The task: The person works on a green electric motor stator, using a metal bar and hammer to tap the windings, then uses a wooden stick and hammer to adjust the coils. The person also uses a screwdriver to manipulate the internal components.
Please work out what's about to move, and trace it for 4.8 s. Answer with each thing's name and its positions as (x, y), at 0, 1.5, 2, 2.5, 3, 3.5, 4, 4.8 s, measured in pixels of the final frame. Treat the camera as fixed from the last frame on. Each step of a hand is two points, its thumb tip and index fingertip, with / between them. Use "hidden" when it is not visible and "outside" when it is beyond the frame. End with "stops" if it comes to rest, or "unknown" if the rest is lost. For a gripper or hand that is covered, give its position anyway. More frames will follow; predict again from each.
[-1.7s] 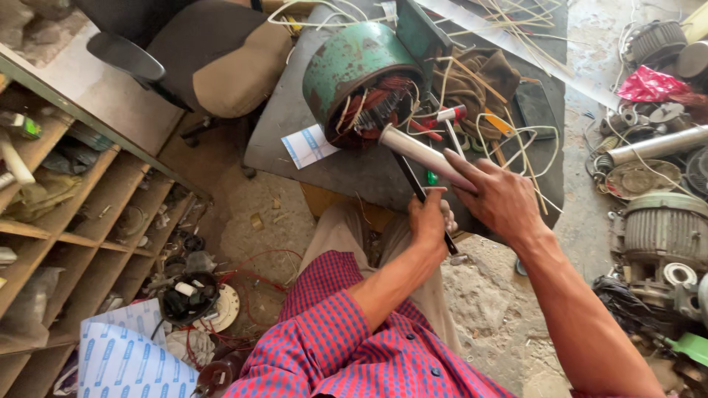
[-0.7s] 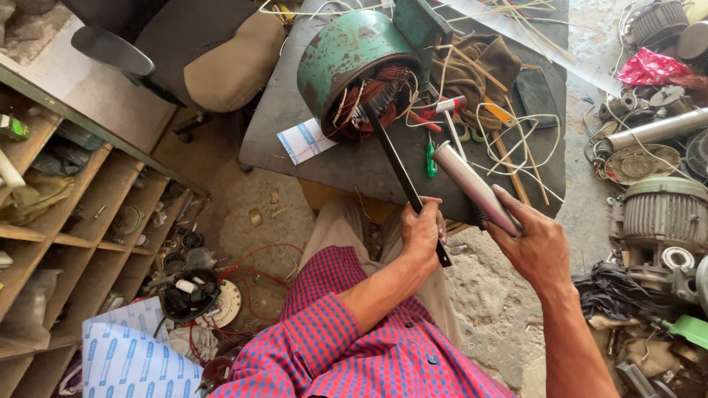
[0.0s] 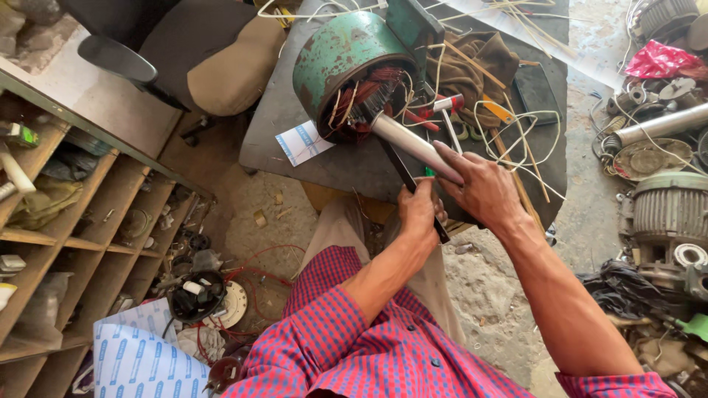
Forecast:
silver metal pipe: (420, 149) (471, 160) (414, 157) (465, 167) (448, 159) (423, 152) (412, 145) (428, 163)
dark flat metal bar: (406, 178) (401, 183) (400, 184) (402, 188) (399, 187) (392, 175) (390, 178) (379, 193)
left hand: (428, 178)/(429, 183) (431, 201)/(432, 203) (428, 199)/(429, 201) (431, 210)/(432, 208) (428, 207)/(428, 208) (419, 183)/(416, 186) (416, 179)/(415, 183) (403, 208)/(406, 208)
right hand: (441, 179)/(439, 137) (480, 199)/(493, 157) (436, 190)/(435, 150) (473, 203)/(487, 164) (458, 195)/(472, 155) (439, 188)/(444, 145) (430, 182)/(436, 138) (447, 204)/(455, 163)

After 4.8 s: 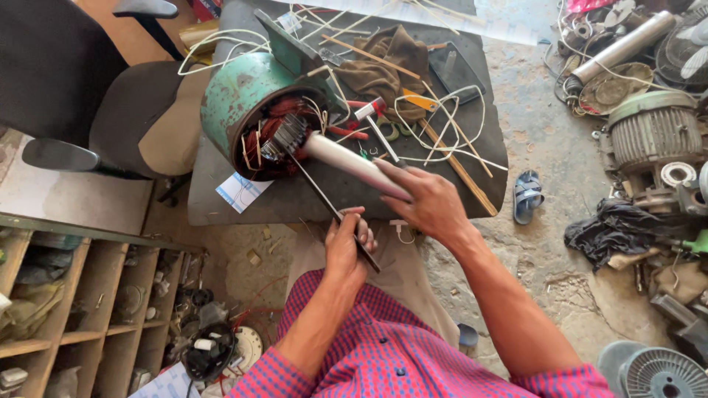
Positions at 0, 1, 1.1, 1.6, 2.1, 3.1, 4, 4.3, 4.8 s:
silver metal pipe: (357, 167) (421, 107) stops
dark flat metal bar: (330, 206) (344, 186) (294, 168) (194, 96) (227, 131) hidden hidden hidden hidden
left hand: (356, 214)/(360, 212) (334, 265)/(340, 251) (291, 254)/(297, 239) (192, 158)/(177, 148) (232, 141)/(218, 124) (241, 159)/(229, 138) (482, 263)/(523, 235) (463, 236)/(505, 219) (489, 211)/(528, 183)
right hand: (388, 200)/(382, 160) (431, 142)/(437, 110) (429, 140)/(434, 106) (378, 153)/(373, 149) (384, 161)/(376, 154) (457, 328)/(460, 321) (440, 309)/(439, 303) (448, 303)/(448, 297) (430, 299)/(429, 294)

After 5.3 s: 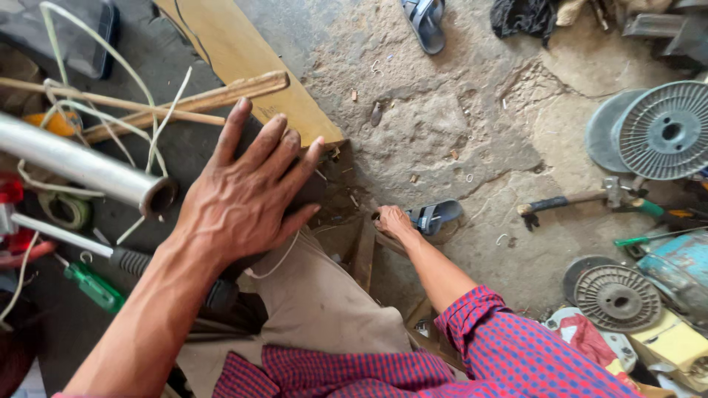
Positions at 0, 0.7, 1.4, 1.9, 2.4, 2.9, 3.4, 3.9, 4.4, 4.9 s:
small wooden stick: hidden hidden hidden hidden hidden hidden (369, 358) (351, 286) (67, 300) outside
left hand: (312, 205)/(312, 136) (307, 257)/(318, 233) unknown
right hand: (373, 221)/(375, 211) (368, 221)/(361, 211) (366, 230)/(365, 224) (360, 225)/(359, 221) (382, 243)/(381, 235) (384, 343)/(379, 331) (364, 366)/(360, 350) (355, 298)/(352, 283) (83, 303)/(64, 289) (30, 262)/(1, 249)

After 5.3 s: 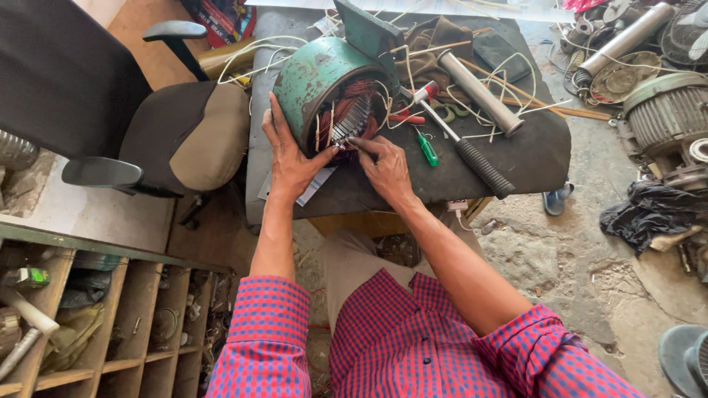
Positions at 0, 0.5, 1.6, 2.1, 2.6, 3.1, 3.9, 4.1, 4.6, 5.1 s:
green motor stator: (332, 93) (333, 90) (338, 85) (332, 88) (336, 100) (355, 99) (351, 79) (354, 77) stops
small wooden stick: (347, 142) (348, 141) (365, 139) (446, 94) (426, 73) (447, 20) (388, 118) (386, 109) stops
left hand: (337, 151)/(265, 96) (340, 148)/(267, 97) (339, 148)/(273, 103) (342, 147)/(266, 116) (350, 155)/(267, 122) (370, 149)/(286, 115) (368, 116)/(296, 81) stops
right hand: (361, 152)/(354, 138) (355, 156)/(349, 138) (372, 155)/(366, 134) (439, 107)/(431, 104) (424, 72)/(417, 72) (453, 27)/(442, 29) (396, 118)/(398, 108) (392, 114)/(395, 108) (391, 121)/(393, 115) (391, 120)/(390, 112)

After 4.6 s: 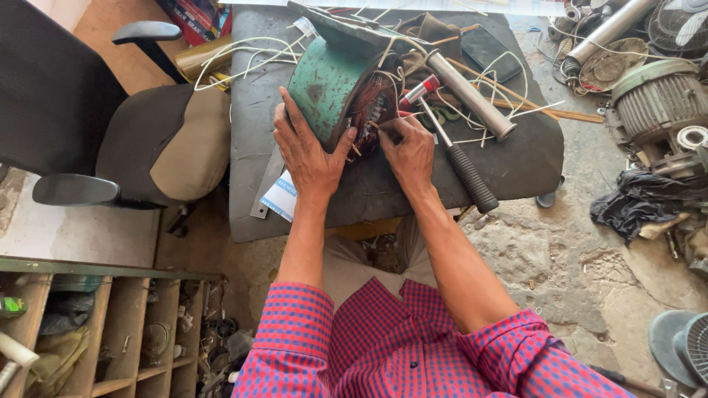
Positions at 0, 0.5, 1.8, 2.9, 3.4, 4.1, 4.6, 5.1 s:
green motor stator: (341, 88) (341, 88) (339, 85) (318, 82) stops
red-headed mallet with black grip: (450, 146) (450, 146) (450, 146) (450, 151) (403, 186) (391, 187) stops
small wooden stick: (376, 126) (375, 123) (376, 124) (369, 113) stops
left hand: (357, 127)/(280, 93) (358, 129)/(280, 93) (357, 129)/(279, 95) (353, 123)/(265, 105) stops
right hand: (380, 132)/(383, 126) (380, 131)/(379, 122) (376, 124)/(382, 122) (433, 174)/(447, 137) (385, 198)/(405, 168) (382, 197)/(399, 168) stops

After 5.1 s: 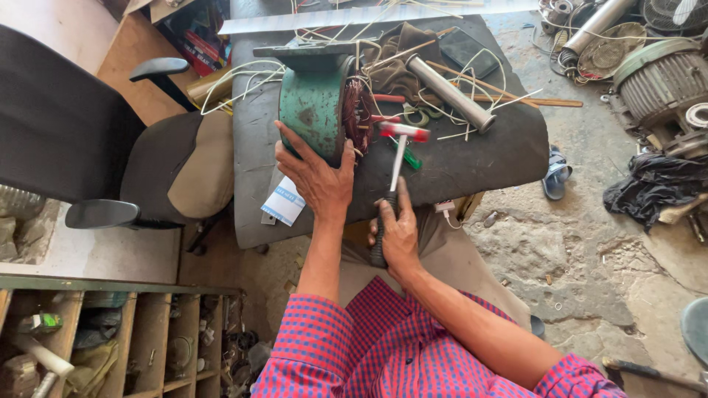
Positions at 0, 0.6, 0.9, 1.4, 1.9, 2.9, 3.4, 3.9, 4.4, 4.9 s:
green motor stator: (319, 104) (320, 106) (320, 106) (322, 106) (322, 104) (324, 104) (323, 105) (324, 104) (328, 103) (342, 102)
red-headed mallet with black grip: (393, 192) (390, 192) (392, 192) (391, 193) (390, 193) (388, 192) (386, 193) (385, 191) (409, 190) (470, 158)
left hand: (351, 141)/(277, 126) (353, 142)/(279, 126) (352, 141)/(278, 125) (353, 141)/(278, 125) (354, 142)/(280, 125) (355, 142)/(281, 124) (354, 142)/(281, 124) (355, 142)/(282, 125) (350, 141)/(282, 118) (337, 144)/(282, 92)
right hand: (382, 204)/(398, 177) (382, 204)/(397, 177) (384, 203)/(401, 175) (381, 205)/(399, 176) (379, 206)/(398, 176) (375, 206)/(396, 174) (372, 209)/(392, 176) (369, 210)/(389, 175) (401, 211)/(418, 174) (479, 187)/(472, 154)

